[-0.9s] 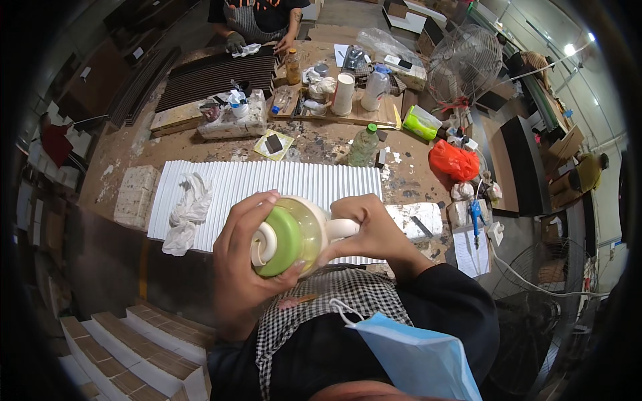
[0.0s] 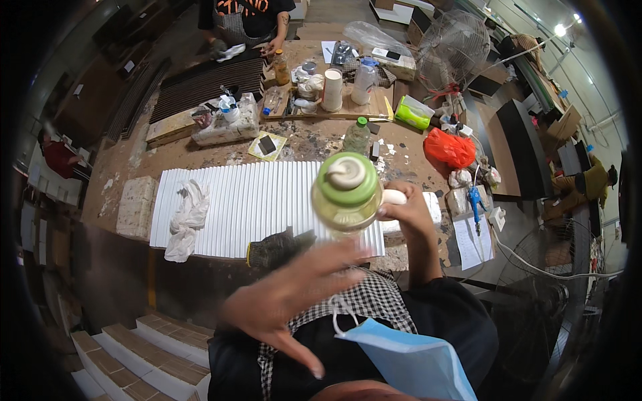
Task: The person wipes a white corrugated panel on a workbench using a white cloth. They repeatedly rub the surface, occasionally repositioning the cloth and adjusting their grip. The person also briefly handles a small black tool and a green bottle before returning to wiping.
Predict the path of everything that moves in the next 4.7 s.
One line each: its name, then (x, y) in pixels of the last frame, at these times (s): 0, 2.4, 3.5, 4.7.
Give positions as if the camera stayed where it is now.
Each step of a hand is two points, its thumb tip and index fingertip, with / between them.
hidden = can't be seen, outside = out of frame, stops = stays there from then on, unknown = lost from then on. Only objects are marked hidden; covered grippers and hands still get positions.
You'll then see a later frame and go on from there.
clear bottle with green lid and white handle: (347, 195) (424, 122) stops
right hand: (374, 212)/(377, 200) (470, 113)/(471, 110) (472, 345)/(480, 344) (293, 299)/(297, 295)

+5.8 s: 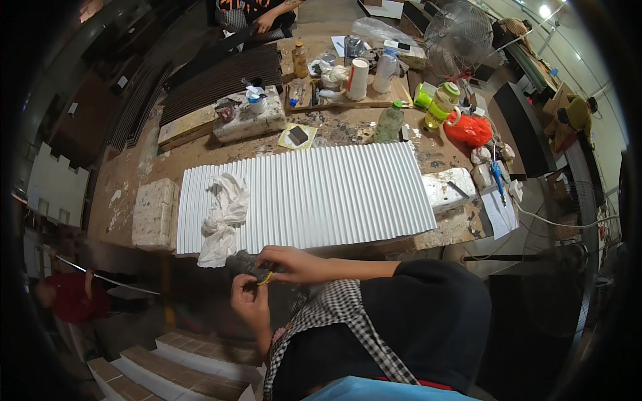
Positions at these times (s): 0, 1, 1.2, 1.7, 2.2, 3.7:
dark work glove with yellow cuff: (248, 267) (306, 297) (295, 310) (298, 291) (256, 300) (212, 274)
left hand: (261, 283)/(252, 278) (281, 288)/(273, 280) (263, 304)/(264, 296) (275, 291)/(264, 293) (280, 307)/(273, 302) (236, 288)/(236, 280)
right hand: (269, 282)/(257, 266) (333, 274)/(325, 273) (318, 279)/(319, 278) (302, 257)/(297, 254) (262, 281)/(257, 278) (227, 307)/(216, 301)

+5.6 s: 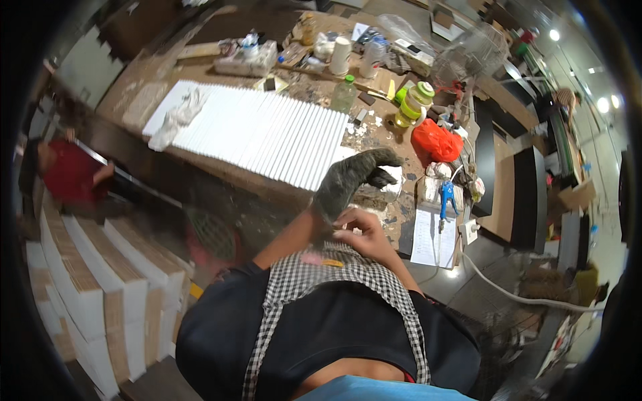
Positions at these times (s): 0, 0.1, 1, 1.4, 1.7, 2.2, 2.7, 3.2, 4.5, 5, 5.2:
dark work glove with yellow cuff: (349, 178) (345, 181) (395, 237) (377, 256) (371, 262) (245, 221) (151, 220) (151, 188) hidden hidden hidden
white cloth: (179, 116) (179, 116) (179, 116) (179, 116) (179, 116) (179, 116) (179, 116) (179, 116) (195, 115) (189, 115) (190, 121)
left hand: (371, 166)/(387, 155) (363, 164)/(384, 162) (347, 231)/(348, 231) (357, 240)/(366, 232) (375, 270)/(383, 255) (265, 199)/(257, 186) (165, 198)/(159, 195) (172, 178)/(169, 173) (184, 88)/(185, 84) stops
right hand: (332, 235)/(333, 228) (343, 229)/(342, 224) (367, 188)/(370, 216) (310, 222)/(321, 242) (303, 243)/(314, 256) (262, 271)/(266, 257) (164, 232)/(168, 227) (148, 207)/(143, 199) (181, 123)/(195, 107) (181, 118)/(191, 100) (188, 114)/(193, 100)

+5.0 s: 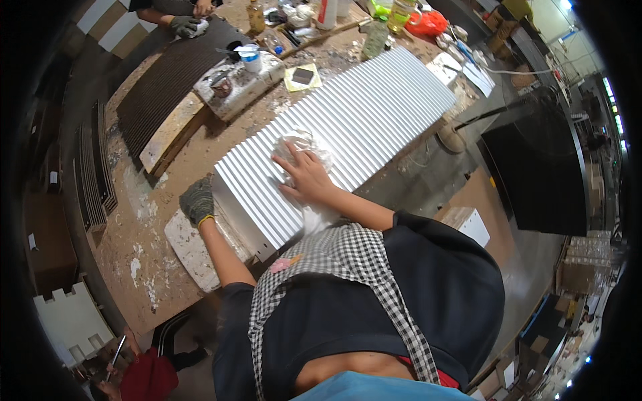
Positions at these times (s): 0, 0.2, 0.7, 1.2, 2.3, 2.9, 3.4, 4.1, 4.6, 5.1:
white cloth: (304, 165) (309, 169) (307, 159) stops
right hand: (283, 185)/(275, 156) (284, 173)/(276, 154) (286, 153)/(291, 141) (287, 152)/(292, 141) (290, 150)/(293, 141) (290, 151)/(293, 140) (289, 150)/(293, 140) (290, 150)/(293, 140) (290, 151)/(294, 140) (287, 161)/(293, 141)

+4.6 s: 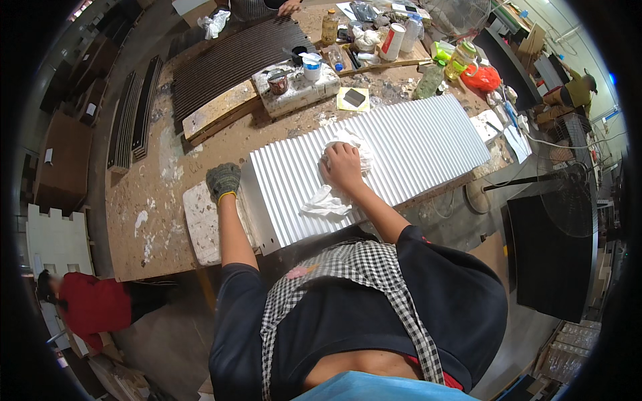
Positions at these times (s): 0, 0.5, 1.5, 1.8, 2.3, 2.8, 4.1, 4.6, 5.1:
white cloth: (341, 170) (340, 173) (321, 195) (311, 170) (317, 170) (302, 130) (290, 130) (281, 149) (293, 167)
left hand: (235, 167)/(229, 170) (234, 165)/(229, 168) (264, 146)/(263, 146) (267, 148)/(266, 147) (269, 146)/(269, 147) (268, 145)/(267, 146) (269, 147)/(268, 144) (277, 150)/(276, 143) (272, 148)/(273, 143)
right hand: (323, 162)/(329, 153) (317, 171)/(328, 154) (325, 204)/(320, 190) (309, 151)/(306, 143) (321, 180)/(320, 170) (306, 126)/(310, 119) (294, 132)/(297, 122) (291, 142)/(288, 132) (298, 186)/(291, 164)

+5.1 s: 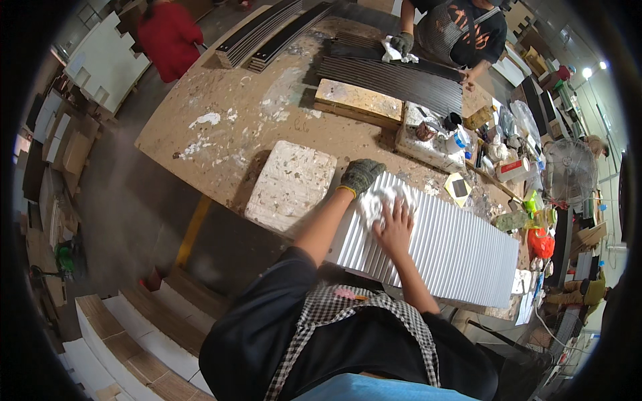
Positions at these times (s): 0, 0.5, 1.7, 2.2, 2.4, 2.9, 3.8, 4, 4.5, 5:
white cloth: (384, 203) (388, 180) (390, 231) (387, 282) (427, 266) (385, 259) (391, 267) (403, 217) (415, 262) (408, 229)
left hand: (376, 171)/(378, 167) (373, 167)/(373, 161) (365, 160)/(368, 157) (363, 158)/(368, 154) (381, 162)/(381, 154) (404, 184)/(403, 173) stops
right hand: (376, 220)/(385, 199) (383, 189)/(386, 176) (398, 233)/(396, 222) (396, 296)/(391, 286) (433, 261)/(430, 252) (382, 278)/(386, 262) (392, 282)/(392, 269) (403, 236)/(411, 221) (421, 270)/(420, 266) (408, 240)/(412, 235)

